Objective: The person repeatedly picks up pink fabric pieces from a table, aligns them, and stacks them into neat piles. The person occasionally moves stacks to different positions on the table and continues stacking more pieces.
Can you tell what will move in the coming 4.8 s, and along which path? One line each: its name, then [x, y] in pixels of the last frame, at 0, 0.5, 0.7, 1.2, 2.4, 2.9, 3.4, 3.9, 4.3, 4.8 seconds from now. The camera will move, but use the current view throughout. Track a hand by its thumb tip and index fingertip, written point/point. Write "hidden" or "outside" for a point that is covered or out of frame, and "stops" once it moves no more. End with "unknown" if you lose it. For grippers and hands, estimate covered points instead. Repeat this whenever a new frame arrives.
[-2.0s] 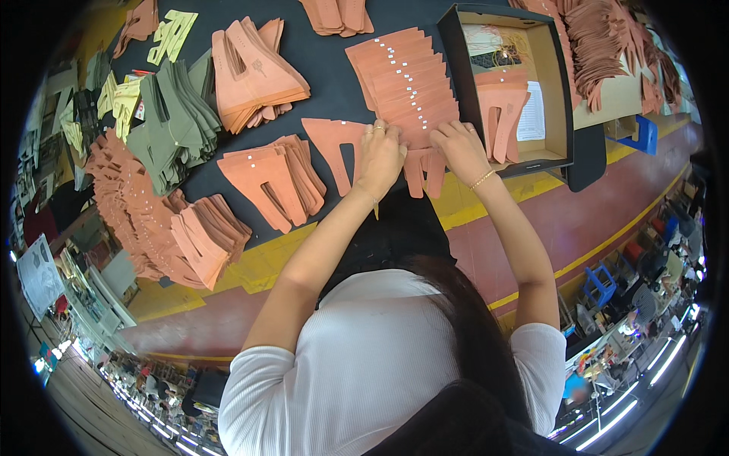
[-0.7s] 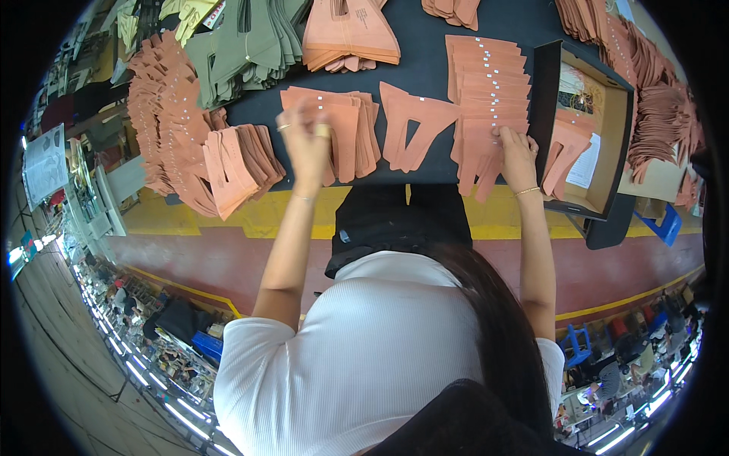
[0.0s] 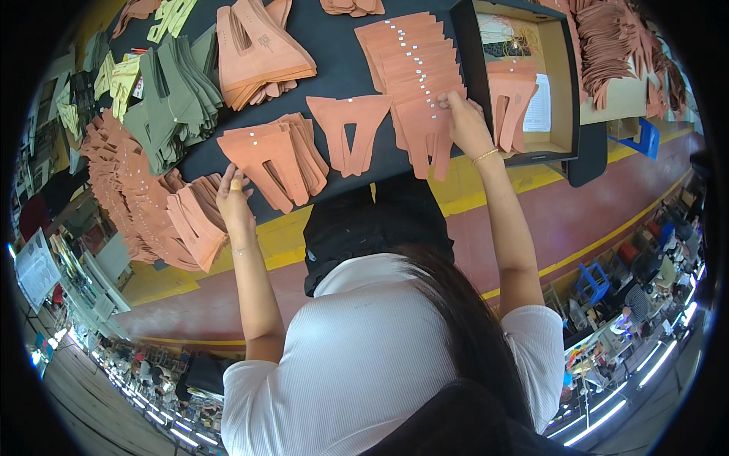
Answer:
pink slotted fabric piece: [260, 154] [259, 154] [258, 157] [260, 156] [261, 155] [251, 53] [249, 43] stops
left hand: [237, 170]/[235, 164] [230, 175]/[230, 167] [233, 173]/[230, 170] [233, 171]/[232, 170] [241, 171]/[240, 168] [203, 75]/[202, 64] [224, 135]/[222, 125] [253, 169]/[243, 166] stops
right hand: [457, 116]/[444, 100] [453, 108]/[442, 96] [451, 98]/[439, 86] [448, 92]/[433, 77] [445, 89]/[427, 66] [445, 88]/[428, 66] [460, 97]/[450, 65] [464, 119]/[462, 81] [459, 135]/[456, 98] [454, 129]/[443, 99]

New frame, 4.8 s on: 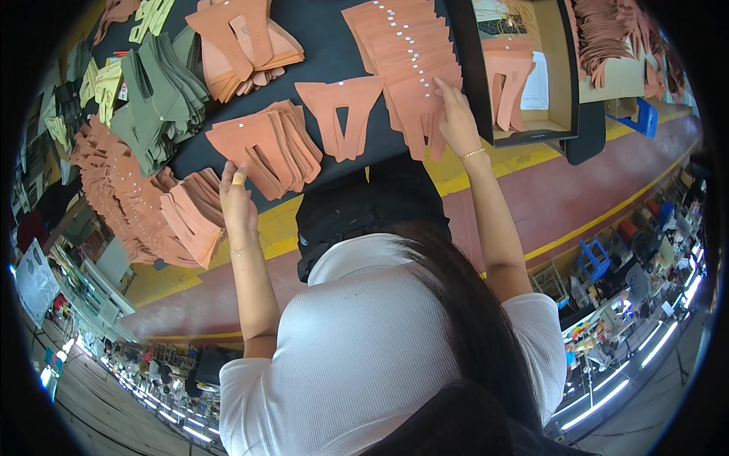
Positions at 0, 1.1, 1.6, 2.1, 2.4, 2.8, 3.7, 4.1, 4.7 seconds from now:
loose stack of pink fabric pieces: [257, 146] [251, 151] [245, 159] [235, 175] [232, 174] [236, 168] [245, 161] stops
left hand: [241, 162]/[232, 161] [242, 145]/[250, 142] [249, 155]/[253, 145] [250, 171]/[249, 152] [248, 175]/[250, 156] [243, 175]/[246, 156] [235, 164]/[245, 150] stops
right hand: [450, 109]/[437, 78] [360, 119]/[354, 95] [281, 154]/[277, 123] [279, 175]/[264, 148] [278, 180]/[263, 153] [268, 176]/[264, 143] [267, 165]/[263, 137] stops

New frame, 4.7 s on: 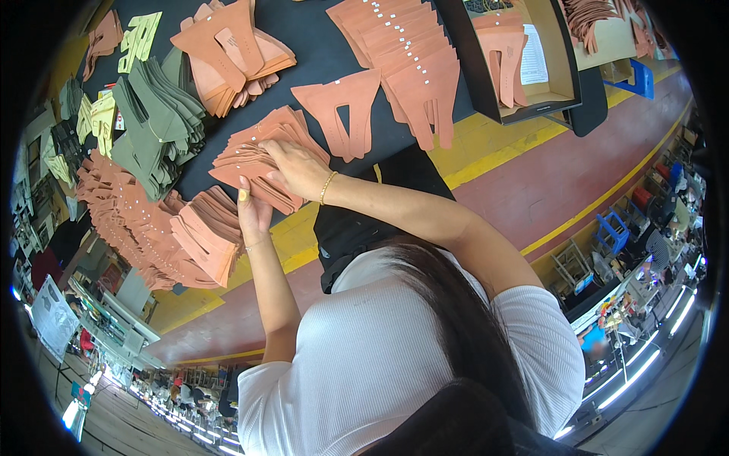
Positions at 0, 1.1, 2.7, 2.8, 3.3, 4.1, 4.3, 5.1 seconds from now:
loose stack of pink fabric pieces: [253, 172] [252, 171] [267, 194] [259, 166] [222, 168] [222, 168] [222, 168] [228, 156]
bundle of pink fabric pieces: [280, 127] [280, 127] [271, 123] [294, 95] [288, 171] [198, 192] [159, 242] [229, 224]
yellow rubber band: hidden hidden [273, 107] [305, 80] [296, 171] [319, 238] [337, 208] [314, 69]
left hand: [240, 176]/[249, 162] [240, 177]/[249, 162] [260, 203]/[254, 184] [251, 169]/[229, 161] [275, 184]/[278, 155] [165, 242]/[167, 206] [158, 276]/[141, 248] [219, 231]/[212, 220]
right hand: [271, 174]/[263, 146] [271, 174]/[264, 145] [285, 132]/[298, 91] [314, 113]/[333, 71] [299, 192]/[304, 156] [333, 243]/[341, 239] [343, 199]/[348, 196] [253, 157]/[265, 109]

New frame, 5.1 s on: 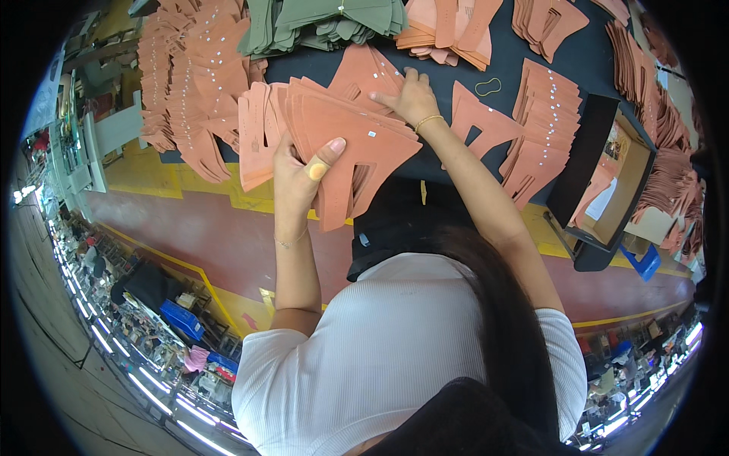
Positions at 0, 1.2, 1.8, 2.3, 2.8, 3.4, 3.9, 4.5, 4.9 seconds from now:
loose stack of pink fabric pieces: [367, 80] [424, 141] stops
bundle of pink fabric pieces: [352, 140] [389, 110] stops
pink slotted fabric piece: hidden [547, 75] [538, 74] [539, 72] [600, 76] [387, 102] [395, 104] [469, 141] [467, 121]
pink slotted fabric piece: [360, 150] [388, 116] [397, 114] [397, 114] [397, 114] hidden hidden [461, 137] [460, 119]
left hand: [340, 138]/[326, 121] [373, 105]/[364, 97] [533, 99]/[534, 86] [536, 92]/[538, 87] [524, 106]/[529, 90] [349, 108]/[356, 108] [370, 112]/[363, 110] [367, 122]/[363, 116] [357, 118]/[350, 112]
right hand: [368, 98]/[406, 70] [562, 97]/[561, 96] [547, 80]/[545, 81] [549, 81]/[547, 81] [615, 91]/[613, 86] [404, 100]/[403, 95] [405, 100]/[401, 86] [479, 128]/[478, 125] [478, 112]/[481, 102]

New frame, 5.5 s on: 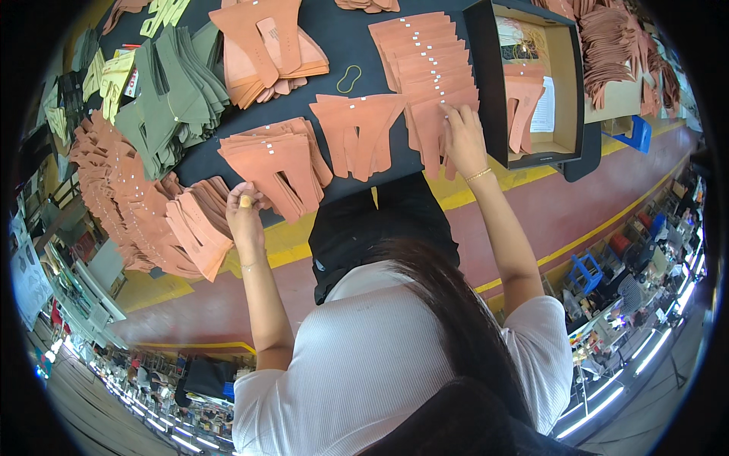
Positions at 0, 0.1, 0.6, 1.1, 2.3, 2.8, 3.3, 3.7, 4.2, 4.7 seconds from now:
pink slotted fabric piece: [276, 165] [276, 165] [273, 166] [273, 165] [277, 168] [343, 203] [363, 134] [358, 122] stops
pink slotted fabric piece: [439, 119] [439, 119] [439, 119] [449, 133] [440, 126] [363, 220] [368, 136] [364, 125] stops
pink slotted fabric piece: hidden hidden hidden hidden hidden [275, 158] [275, 158] [275, 158] [281, 160] [356, 156]
pink slotted fabric piece: hidden hidden hidden hidden hidden [442, 114] [442, 114] [442, 114] [440, 116] [414, 204]
left hand: [247, 184]/[247, 184] [246, 183]/[246, 184] [241, 180]/[244, 181] [240, 178]/[243, 179] [258, 179]/[255, 169] [343, 205]/[347, 193] [257, 177]/[251, 169] [248, 178]/[244, 171] [264, 179]/[265, 181] [338, 190]/[341, 182]
right hand: [447, 123]/[443, 104] [453, 133]/[449, 112] [450, 151]/[447, 125] [450, 156]/[445, 128] [447, 124]/[444, 112] [381, 202]/[374, 196] [353, 128]/[341, 117] [421, 121]/[405, 101] [454, 117]/[444, 103] [442, 188]/[443, 186]

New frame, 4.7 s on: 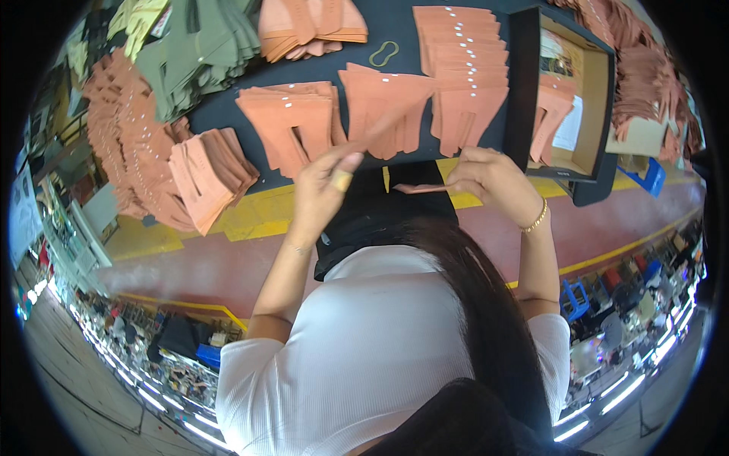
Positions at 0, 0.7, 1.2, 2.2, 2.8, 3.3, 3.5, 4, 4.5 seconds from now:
pink slotted fabric piece: [379, 129] [380, 104] [383, 96] stops
pink slotted fabric piece: [431, 187] [389, 107] [390, 101] stops
left hand: [355, 158]/[359, 152] [264, 136]/[256, 127] [267, 136]/[256, 129] [255, 135]/[254, 131] [262, 130]/[261, 128] stops
right hand: [460, 178]/[461, 177] [388, 96]/[377, 81] [456, 117]/[455, 100] [461, 118]/[469, 95] [464, 120]/[467, 95] [457, 131]/[464, 102] [458, 132]/[464, 104] [463, 125]/[466, 101] [465, 117]/[457, 88]

